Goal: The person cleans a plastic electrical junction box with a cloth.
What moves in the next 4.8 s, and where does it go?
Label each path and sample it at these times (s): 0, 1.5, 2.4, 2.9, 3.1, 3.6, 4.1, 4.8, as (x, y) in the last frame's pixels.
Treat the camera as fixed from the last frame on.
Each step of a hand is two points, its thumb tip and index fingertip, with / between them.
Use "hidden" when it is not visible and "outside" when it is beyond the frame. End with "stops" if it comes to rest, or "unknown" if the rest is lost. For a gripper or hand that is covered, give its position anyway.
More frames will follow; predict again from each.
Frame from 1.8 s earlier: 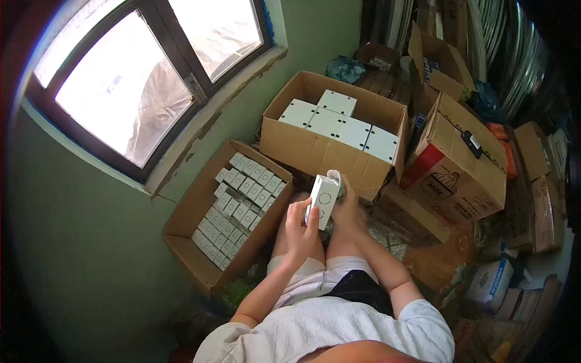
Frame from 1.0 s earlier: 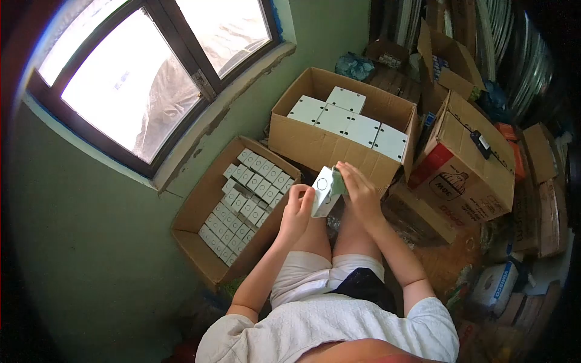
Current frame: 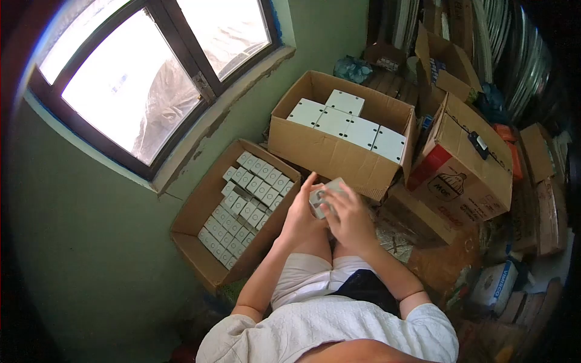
white plastic junction box: (325, 197) (315, 185) (318, 195) (318, 198) (318, 204) (327, 194) (326, 193) (311, 201)
left hand: (329, 215)/(312, 173) (316, 201)/(302, 177) (325, 211)/(302, 177) (325, 216)/(301, 177) (326, 220)/(302, 181) (330, 215)/(307, 177) (324, 215)/(300, 175) (320, 204)/(302, 181)
right hand: (327, 208)/(329, 195) (318, 220)/(309, 206) (337, 198)/(332, 180) (322, 214)/(315, 198) (333, 198)/(331, 182) (325, 215)/(316, 199) (320, 219)/(309, 203) (329, 213)/(323, 190)

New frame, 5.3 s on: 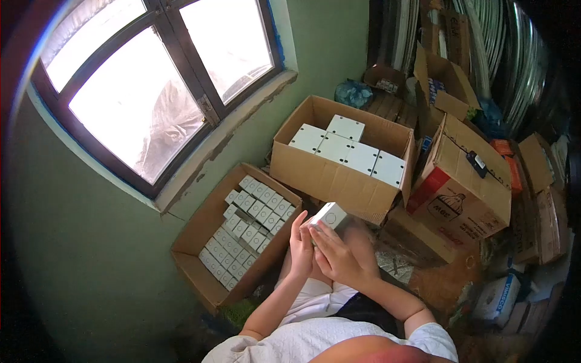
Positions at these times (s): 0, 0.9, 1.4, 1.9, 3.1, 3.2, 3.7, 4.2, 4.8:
white plastic junction box: (327, 220) (322, 217) (321, 226) (332, 235) (324, 239) (323, 238) (301, 213) (312, 220) (318, 226)
green-grey cleaning cloth: hidden hidden (340, 223) (348, 223) (344, 227) (343, 226) (324, 234) stops
left hand: (305, 225)/(305, 212) (309, 220)/(305, 212) (317, 225)/(309, 216) (330, 241)/(325, 227) (323, 243)/(319, 220) (322, 241)/(318, 219) (288, 214)/(294, 208) (298, 214)/(310, 211) (304, 217)/(305, 209)
right hand: (318, 251)/(314, 228) (323, 243)/(315, 225) (345, 211)/(341, 204) (345, 206)/(335, 213) (331, 252)/(329, 224) (330, 249)/(330, 223) (311, 236)/(326, 210) (330, 220)/(330, 199) (333, 221)/(332, 205)

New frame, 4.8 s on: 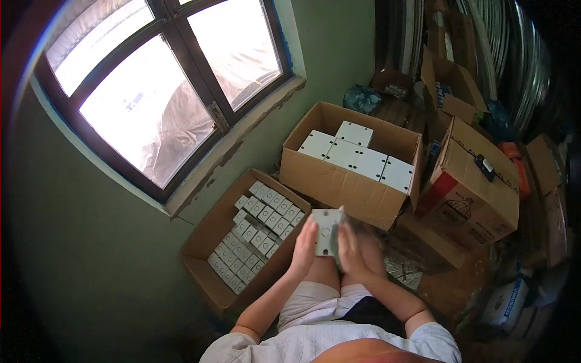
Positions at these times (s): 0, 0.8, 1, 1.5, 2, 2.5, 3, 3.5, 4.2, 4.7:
white plastic junction box: (326, 231) (330, 244) (322, 245) (350, 235) (388, 266) (356, 254) (365, 255) (396, 263) (394, 266) (398, 254)
green-grey cleaning cloth: (336, 240) (331, 223) (326, 230) (357, 253) (406, 268) (378, 253) (372, 271) (408, 266) (399, 286) (399, 280)
left hand: (312, 223)/(314, 214) (318, 225)/(332, 223) (309, 220)/(326, 226) (348, 210)/(344, 207) (339, 213)/(342, 209) (356, 243)/(359, 242) (363, 245)/(367, 232) (397, 266)/(390, 250) (395, 270)/(389, 257) (393, 260)/(389, 244)
right hand: (341, 227)/(340, 210) (336, 223)/(336, 216) (327, 238)/(325, 229) (363, 218)/(358, 214) (398, 255)/(394, 253) (374, 246)/(368, 248) (378, 266)/(387, 248) (401, 260)/(406, 251) (405, 267)/(410, 254) (412, 266)/(407, 255)

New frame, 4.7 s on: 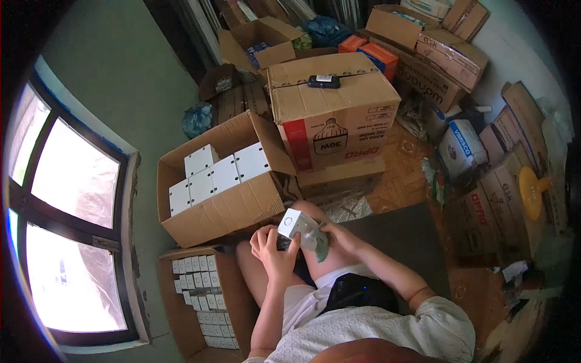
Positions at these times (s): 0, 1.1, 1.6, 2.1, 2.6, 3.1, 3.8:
white plastic junction box: (298, 228) (292, 254) (299, 254) (164, 277) (135, 327) (132, 320) (134, 326)
green-grey cleaning cloth: (320, 245) (308, 238) (284, 237) (298, 244) (289, 254) stops
left hand: (295, 237)/(278, 230) (298, 261)/(281, 241) (307, 265)/(288, 243) (176, 285)/(155, 270) (139, 336)/(123, 312) (141, 325)/(126, 311) (213, 294)/(198, 295)
right hand: (317, 227)/(307, 219) (315, 233)/(301, 220) (304, 238)/(298, 228) (307, 233)/(302, 234) (294, 240)/(291, 243) (290, 247)/(287, 246) (294, 246)/(293, 247)

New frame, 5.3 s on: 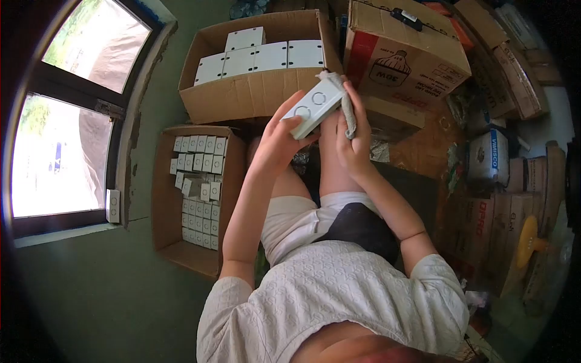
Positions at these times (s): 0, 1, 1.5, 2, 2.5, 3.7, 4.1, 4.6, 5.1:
green-grey cleaning cloth: (347, 109) (310, 97) (320, 102) (330, 112) (312, 116) (336, 108) (334, 110) (326, 110) (338, 104)
white plastic junction box: (313, 107) (304, 99) (302, 118) (309, 123) (329, 116) (318, 121) (316, 121) (315, 108) (328, 121)
left hand: (297, 116)/(301, 96) (296, 105)/(285, 96) (320, 136)/(283, 92) (322, 140)/(296, 96) (321, 149)/(300, 101) (328, 148)/(292, 101) (325, 147)/(294, 102) (316, 148)/(295, 100) (321, 154)/(349, 137)
right hand: (342, 113)/(345, 86) (319, 144)/(305, 104) (321, 139)/(312, 106) (327, 137)/(315, 113) (315, 154)/(303, 127) (324, 141)/(316, 117) (316, 137)/(314, 107) (310, 144)/(301, 114) (331, 103)/(328, 101)

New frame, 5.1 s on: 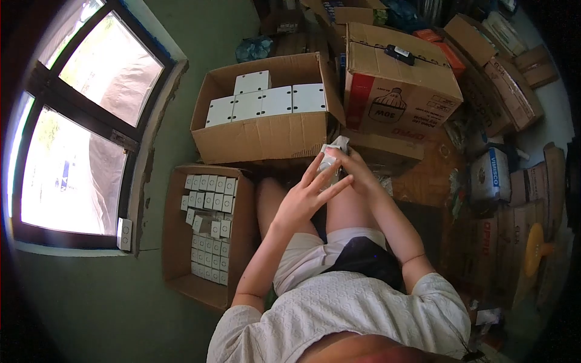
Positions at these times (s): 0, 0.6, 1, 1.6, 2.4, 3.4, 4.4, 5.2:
green-grey cleaning cloth: (340, 147) (328, 163) (328, 156) (325, 157) (335, 157) (338, 162) (335, 159) (321, 175)
white plastic junction box: (330, 163) (320, 172) (321, 173) (320, 165) (325, 159) (325, 162) (312, 158) (313, 160)
left hand: (326, 194)/(350, 178) (328, 183)/(316, 164) (327, 190)/(318, 173) (328, 186)/(324, 170) (333, 191)/(330, 175) (332, 182)/(335, 171) (317, 182)/(328, 171) (307, 169)/(311, 158)
right hand: (333, 146)/(330, 145) (329, 165)/(327, 147) (325, 176)/(315, 157) (323, 171)/(327, 148) (341, 161)/(352, 145) (340, 159)/(343, 139) (340, 147)/(328, 157) (311, 173)/(321, 149)

